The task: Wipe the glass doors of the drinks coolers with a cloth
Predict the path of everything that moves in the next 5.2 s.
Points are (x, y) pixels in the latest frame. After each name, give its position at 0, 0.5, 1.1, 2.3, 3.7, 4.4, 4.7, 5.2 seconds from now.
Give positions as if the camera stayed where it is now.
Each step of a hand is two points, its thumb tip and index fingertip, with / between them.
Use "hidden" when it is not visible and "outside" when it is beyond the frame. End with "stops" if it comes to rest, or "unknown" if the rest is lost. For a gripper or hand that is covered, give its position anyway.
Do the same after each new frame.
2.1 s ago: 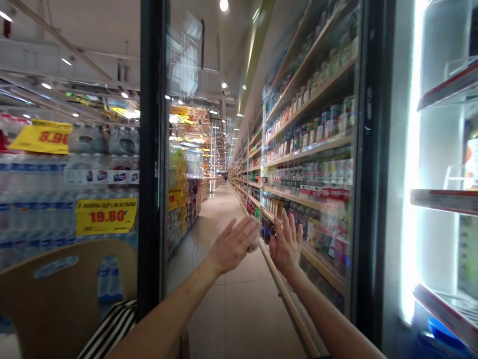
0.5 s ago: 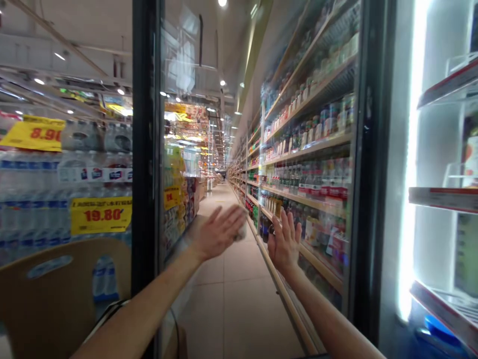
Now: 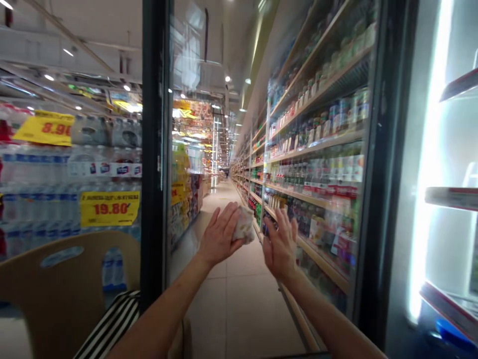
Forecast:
crumpled off-white cloth: (240, 224) (242, 236) (220, 241) (327, 217) (265, 233) (326, 200) (344, 192) (303, 186)
left hand: (244, 237)/(240, 211) (230, 236)/(231, 213) (227, 231)/(229, 211) stops
right hand: (265, 237)/(262, 218) (252, 235)/(245, 228) (228, 246)/(222, 234) (309, 224)/(313, 208) (274, 236)/(269, 222) (317, 208)/(320, 192) (323, 197)/(327, 181) (289, 198)/(291, 181)

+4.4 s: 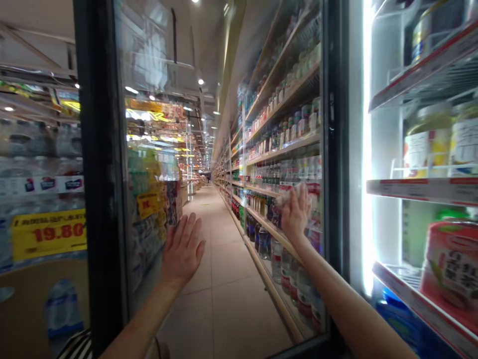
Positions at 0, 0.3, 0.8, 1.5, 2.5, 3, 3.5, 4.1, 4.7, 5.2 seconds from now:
crumpled off-white cloth: (293, 198) (307, 190) (271, 188) (253, 190) (242, 239) (256, 246) (305, 232) (261, 241) (282, 232) (253, 235)
left hand: (202, 239)/(200, 221) (202, 238)/(200, 220) (202, 239)/(200, 220) (202, 239)/(200, 221) (203, 239)/(200, 221) (202, 240)/(200, 221) (202, 239)/(200, 221) (227, 254)/(229, 234) (227, 254)/(228, 235) (197, 257)/(200, 240)
right hand: (286, 207)/(288, 191) (290, 196)/(292, 181) (259, 200)/(260, 184) (240, 204)/(237, 189) (252, 240)/(245, 228) (256, 254)/(247, 243) (291, 243)/(296, 226) (266, 248)/(258, 233) (272, 246)/(271, 230) (245, 256)/(236, 245)

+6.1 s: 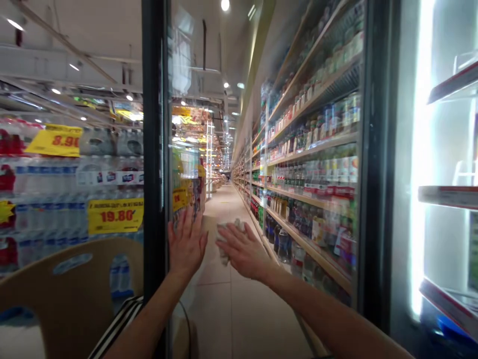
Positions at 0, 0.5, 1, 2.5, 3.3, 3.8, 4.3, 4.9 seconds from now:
crumpled off-white cloth: (229, 240) (230, 205) (306, 177) (262, 211) (261, 213) (293, 195) (266, 193) (268, 201)
left hand: (204, 231)/(200, 213) (204, 231)/(200, 214) (224, 220)/(223, 200) (223, 221)/(221, 201) (223, 221)/(222, 201) (223, 220)/(222, 202) (228, 220)/(232, 203) (260, 210)/(263, 199)
right hand: (230, 244)/(218, 232) (230, 219)/(219, 207) (291, 186)/(292, 170) (271, 211)/(263, 193) (268, 217)/(259, 199) (279, 213)/(280, 193) (264, 203)/(268, 183) (282, 222)/(288, 204)

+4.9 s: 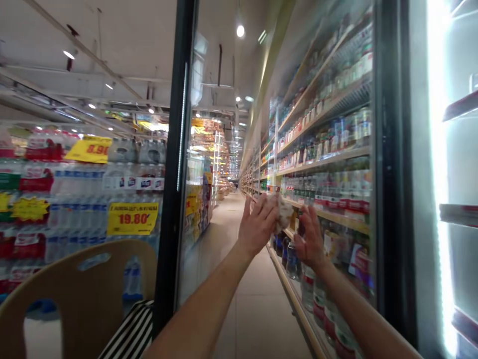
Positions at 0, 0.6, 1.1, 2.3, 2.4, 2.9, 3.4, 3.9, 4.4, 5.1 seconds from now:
crumpled off-white cloth: (279, 211) (256, 225) (232, 221) (246, 226) (258, 254) (231, 210) (250, 239) (250, 214) (241, 200) (208, 191)
left hand: (271, 219)/(274, 209) (254, 230)/(262, 221) (240, 248)/(249, 233) (250, 245)/(260, 233) (255, 253)/(267, 244) (243, 231)/(248, 217) (246, 242)/(256, 229) (256, 226)/(263, 212) (258, 219)/(261, 203) (232, 205)/(231, 188)
right hand: (293, 233)/(300, 215) (289, 227)/(291, 209) (285, 226)/(284, 208) stops

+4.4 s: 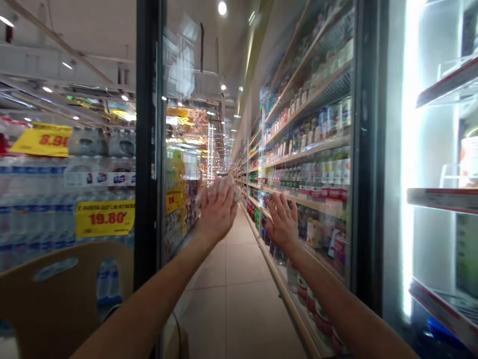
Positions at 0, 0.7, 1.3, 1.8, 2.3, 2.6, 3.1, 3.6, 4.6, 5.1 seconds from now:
crumpled off-white cloth: (221, 193) (183, 185) (225, 210) (194, 179) (219, 190) (188, 188) (238, 220) (239, 194) (268, 190) (262, 209)
left hand: (239, 213)/(242, 196) (212, 199)/(209, 181) (226, 214)/(234, 198) (218, 192)/(215, 174) (229, 202)/(231, 185) (216, 200)/(212, 181) (236, 222)/(245, 206) (237, 206)/(237, 185) unknown
right hand: (268, 218)/(266, 200) (268, 218)/(266, 199) (269, 218)/(265, 199) (268, 218)/(265, 200) (269, 217)/(266, 200) (269, 217)/(265, 200) (269, 218)/(266, 201) (257, 217)/(255, 197) (268, 197)/(266, 193) (273, 209)/(265, 195)

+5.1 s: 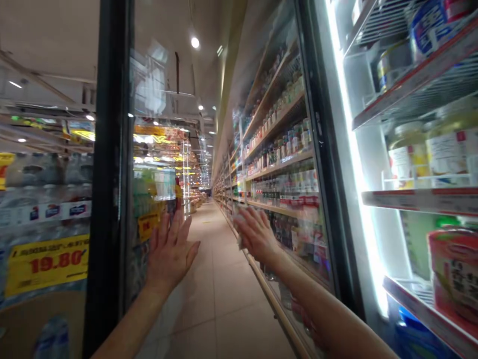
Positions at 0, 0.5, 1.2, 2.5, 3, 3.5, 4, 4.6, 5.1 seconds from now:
crumpled off-white cloth: (243, 225) (273, 220) (246, 242) (238, 290) (249, 291) (252, 292) (249, 281) (291, 257) (305, 249)
left hand: (196, 239)/(190, 218) (197, 239)/(191, 218) (199, 246)/(197, 229) (208, 291)/(205, 273) stops
right hand: (255, 225)/(245, 212) (270, 225)/(265, 209) (257, 248)/(252, 232) (250, 297)/(240, 281) (261, 299)/(249, 283) (266, 297)/(253, 282) (252, 294)/(242, 277) (286, 267)/(287, 249) (296, 257)/(300, 239)

